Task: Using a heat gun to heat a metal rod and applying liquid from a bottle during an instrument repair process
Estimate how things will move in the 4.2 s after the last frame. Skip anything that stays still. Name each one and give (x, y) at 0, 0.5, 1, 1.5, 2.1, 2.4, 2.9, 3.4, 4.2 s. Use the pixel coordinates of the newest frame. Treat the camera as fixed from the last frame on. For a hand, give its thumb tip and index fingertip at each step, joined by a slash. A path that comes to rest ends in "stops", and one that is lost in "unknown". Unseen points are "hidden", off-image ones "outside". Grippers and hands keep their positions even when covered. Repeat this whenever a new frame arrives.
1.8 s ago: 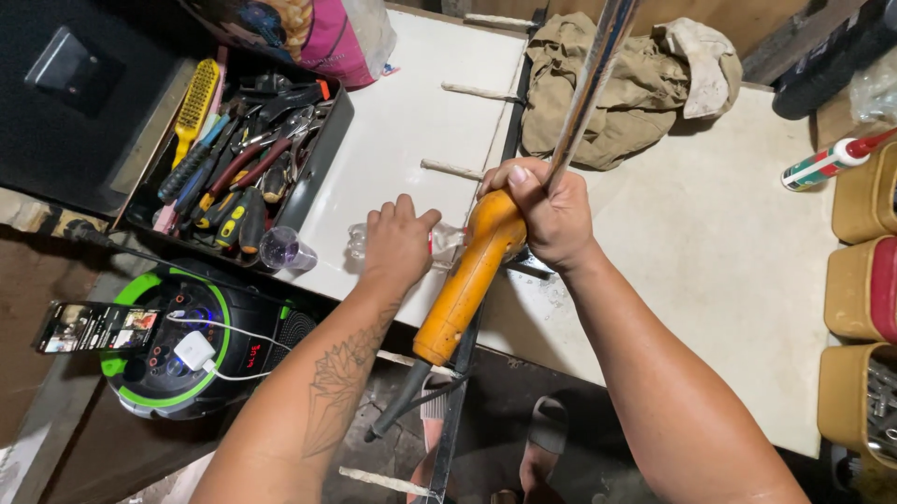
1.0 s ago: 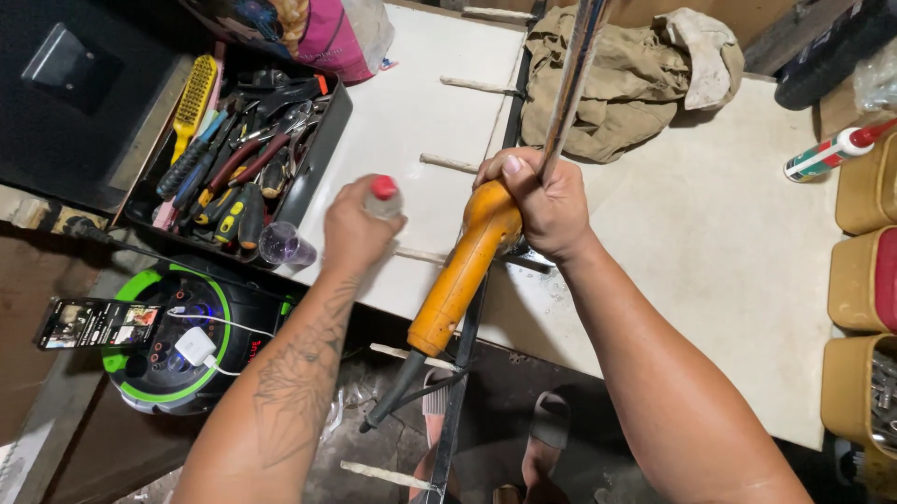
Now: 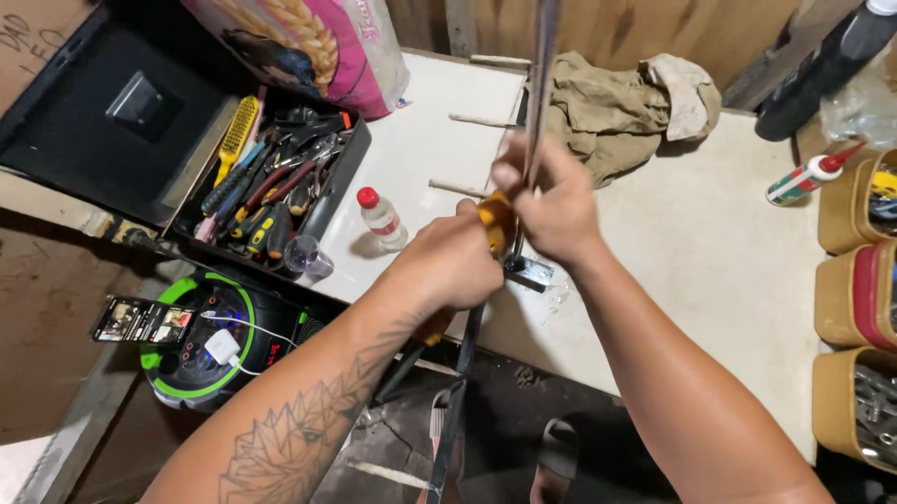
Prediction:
orange corded power tool: (484, 235) (463, 217) (469, 219) (473, 214) (466, 223) (468, 223) (467, 229) (489, 207) (484, 216)
long chrome metal rod: (537, 119) (539, 80) (527, 184) (538, 121) (553, 32) (552, 32) (565, 33) (574, 36) (579, 35)
left hand: (506, 272)/(482, 230) (465, 246)/(446, 208) (445, 248)/(447, 202) (445, 238)/(445, 206) (432, 255)/(434, 221) (438, 257)/(438, 224) (441, 265)/(439, 225) (461, 236)/(458, 205) (448, 254)/(452, 219)
right hand: (500, 170)/(508, 141) (531, 60)/(512, 126) (544, 32)/(527, 109) (553, 34)/(528, 113) (556, 40)/(530, 100) (554, 41)/(530, 106) (569, 41)/(535, 113) (578, 46)/(541, 122) (584, 44)/(549, 114)

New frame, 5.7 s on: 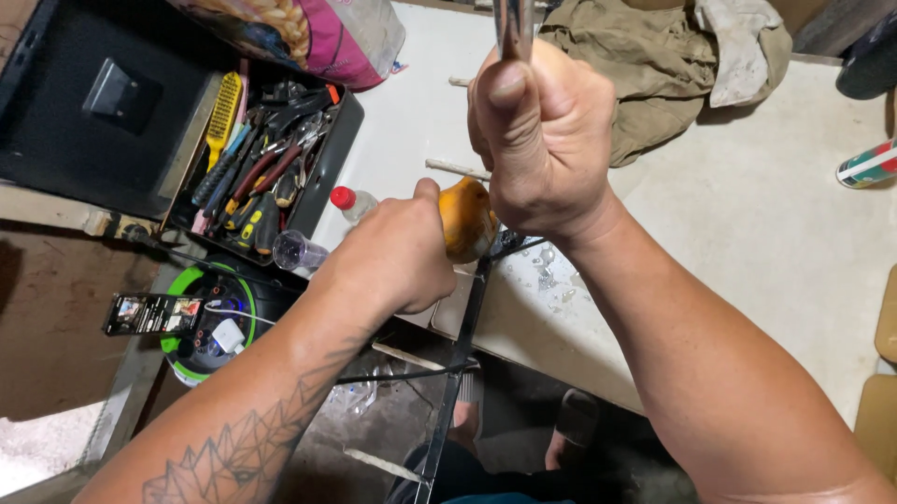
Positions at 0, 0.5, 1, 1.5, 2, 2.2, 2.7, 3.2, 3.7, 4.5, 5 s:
orange corded power tool: (460, 224) (457, 219) (458, 217) (459, 216) (460, 212) (461, 211) (461, 211) (471, 210) (461, 200) (448, 249) (436, 255)
long chrome metal rod: (514, 45) (501, 41) (507, 42) (511, 39) (514, 37) (509, 35) (516, 36) (514, 47) (525, 76) (535, 82) (506, 86)
left hand: (422, 269)/(428, 221) (424, 259)/(428, 218) (421, 259)/(429, 217) (422, 261)/(428, 212) (418, 258)/(431, 215) (423, 253)/(431, 212) (422, 255)/(430, 211) (441, 245)/(441, 204) (437, 243)/(458, 199) (464, 257)/(441, 206) (439, 262)/(420, 226)
right hand: (500, 72)/(495, 143) (487, 71)/(491, 137) (498, 66)/(490, 142) (498, 63)/(490, 140) (503, 63)/(491, 137) (499, 62)/(487, 136) (504, 59)/(491, 140) (500, 80)/(486, 129) (465, 109)/(477, 166) (456, 140)/(453, 160) (439, 146)/(434, 172)

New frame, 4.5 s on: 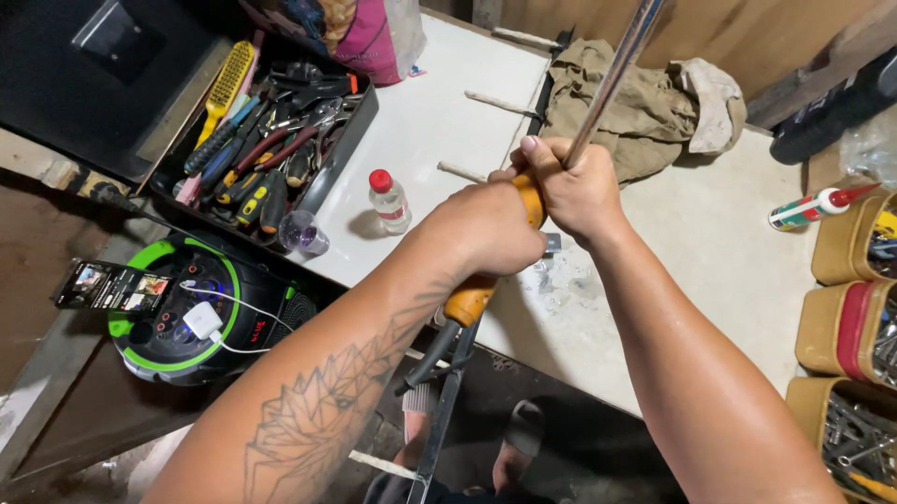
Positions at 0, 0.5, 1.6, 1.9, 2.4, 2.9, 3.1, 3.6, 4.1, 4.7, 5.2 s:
orange corded power tool: (505, 235) (497, 239) (502, 259) (494, 265) (495, 271) (500, 274) (502, 276) (504, 278) (513, 273) (517, 244) (510, 227)
small clear bottle with red cap: (390, 204) (390, 204) (417, 215) (426, 225) (426, 222) (424, 212) (408, 196) (387, 202) (395, 207) stops
long chrome metal rod: (604, 98) (578, 97) (576, 124) (566, 133) (561, 142) (572, 148) (573, 154) (583, 154) (588, 142) (601, 135) (627, 125)
left hand: (542, 238)/(504, 195) (526, 239)/(486, 210) (443, 235)/(419, 203) (418, 221)/(434, 212) (420, 218)/(433, 210) (463, 238)/(425, 199) (426, 224)/(410, 183) (410, 229)/(376, 190) (531, 312)/(513, 208) (500, 294)/(496, 210) (497, 264)/(486, 203)
right hand: (520, 138)/(512, 156) (504, 141)/(493, 164) (518, 138)/(508, 171) (512, 144)/(504, 182) (510, 154)/(503, 193) (518, 157)/(511, 192) (520, 158)/(512, 197) (525, 160)/(515, 190) (529, 163)/(514, 190) (533, 171)/(512, 171) (536, 171)/(547, 141)

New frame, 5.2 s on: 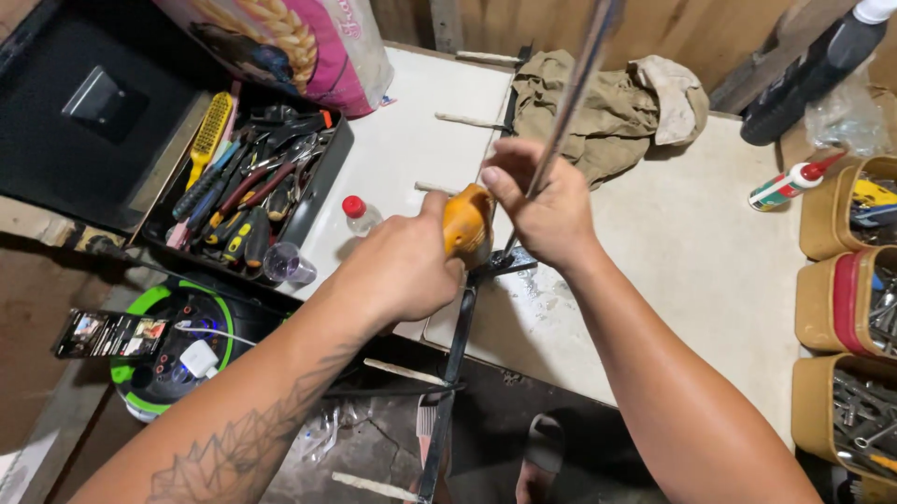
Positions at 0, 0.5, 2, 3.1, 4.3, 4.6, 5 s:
orange corded power tool: (461, 228) (484, 240) (486, 236) stops
long chrome metal rod: (563, 119) (516, 124) (618, 124) (640, 132) (641, 124) stops
left hand: (450, 265)/(438, 209) (462, 264)/(462, 213) (452, 252)/(456, 228) (453, 245)/(463, 221) stops
right hand: (484, 173)/(492, 143) (482, 192)/(479, 192) (492, 197)/(519, 225) (501, 195)/(525, 226) stops

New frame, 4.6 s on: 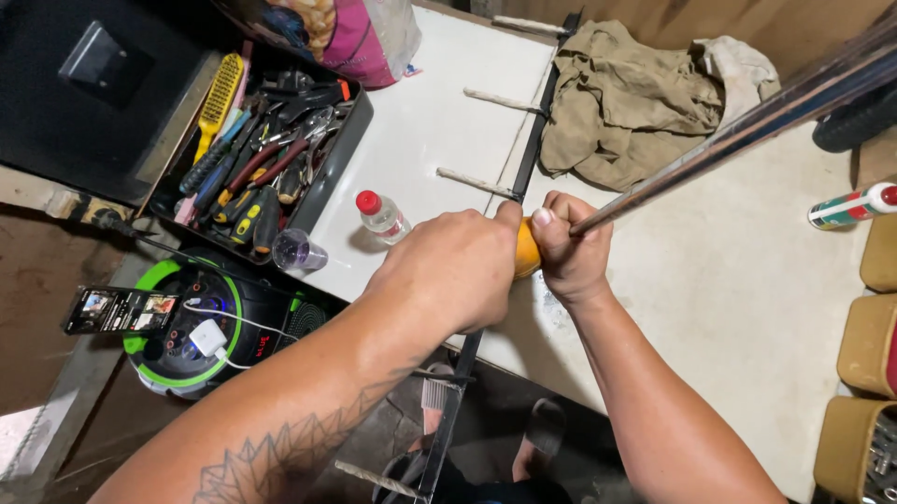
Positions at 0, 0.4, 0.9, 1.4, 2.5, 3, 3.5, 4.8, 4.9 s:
orange corded power tool: (524, 249) (523, 251) (527, 252) (523, 253) (525, 252) (524, 248) (508, 238) (460, 254) (462, 252)
small clear bottle with red cap: (383, 220) (383, 220) (383, 220) (383, 220) (383, 220) (383, 220) (383, 220) (400, 214) (402, 229)
long chrome metal rod: (715, 147) (719, 141) (720, 148) (714, 143) (717, 144) (698, 135) (683, 131) (678, 149) (678, 152)
left hand: (484, 270)/(493, 237) (486, 270)/(493, 241) (492, 274)/(497, 242) (486, 272)/(491, 243) (486, 273)/(494, 242) (489, 271)/(497, 237) (468, 246)/(489, 212) (413, 238)/(408, 203) (415, 247)/(418, 224)
right hand: (539, 207)/(559, 240) (540, 210)/(558, 244) (542, 212)/(560, 245) (540, 211)/(561, 244) (541, 212)/(559, 243) (536, 204)/(556, 237) (536, 186)/(550, 233) stops

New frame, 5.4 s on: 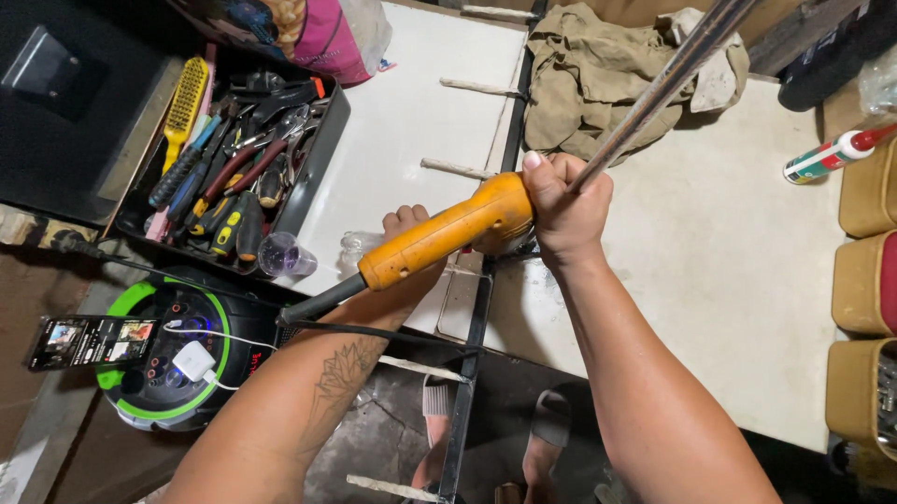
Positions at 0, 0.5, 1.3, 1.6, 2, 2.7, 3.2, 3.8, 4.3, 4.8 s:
orange corded power tool: (455, 230) (457, 229) (461, 228) (461, 224) (511, 209) (519, 221) (499, 207) (490, 219) stops
small clear bottle with red cap: (385, 249) (386, 250) (389, 209) (388, 200) stops
long chrome metal rod: (648, 105) (652, 104) (662, 93) (669, 95) (663, 105) (657, 114) (635, 107) (639, 110) (668, 106) (684, 101)
left hand: (443, 232)/(427, 233) (451, 233)/(428, 229) (411, 227)/(372, 182) (331, 163)/(317, 136) (495, 247)/(478, 234) (501, 257)/(483, 249) (470, 240)/(464, 228) (455, 255)/(453, 235) (457, 252)/(458, 260) (459, 249)/(461, 264)

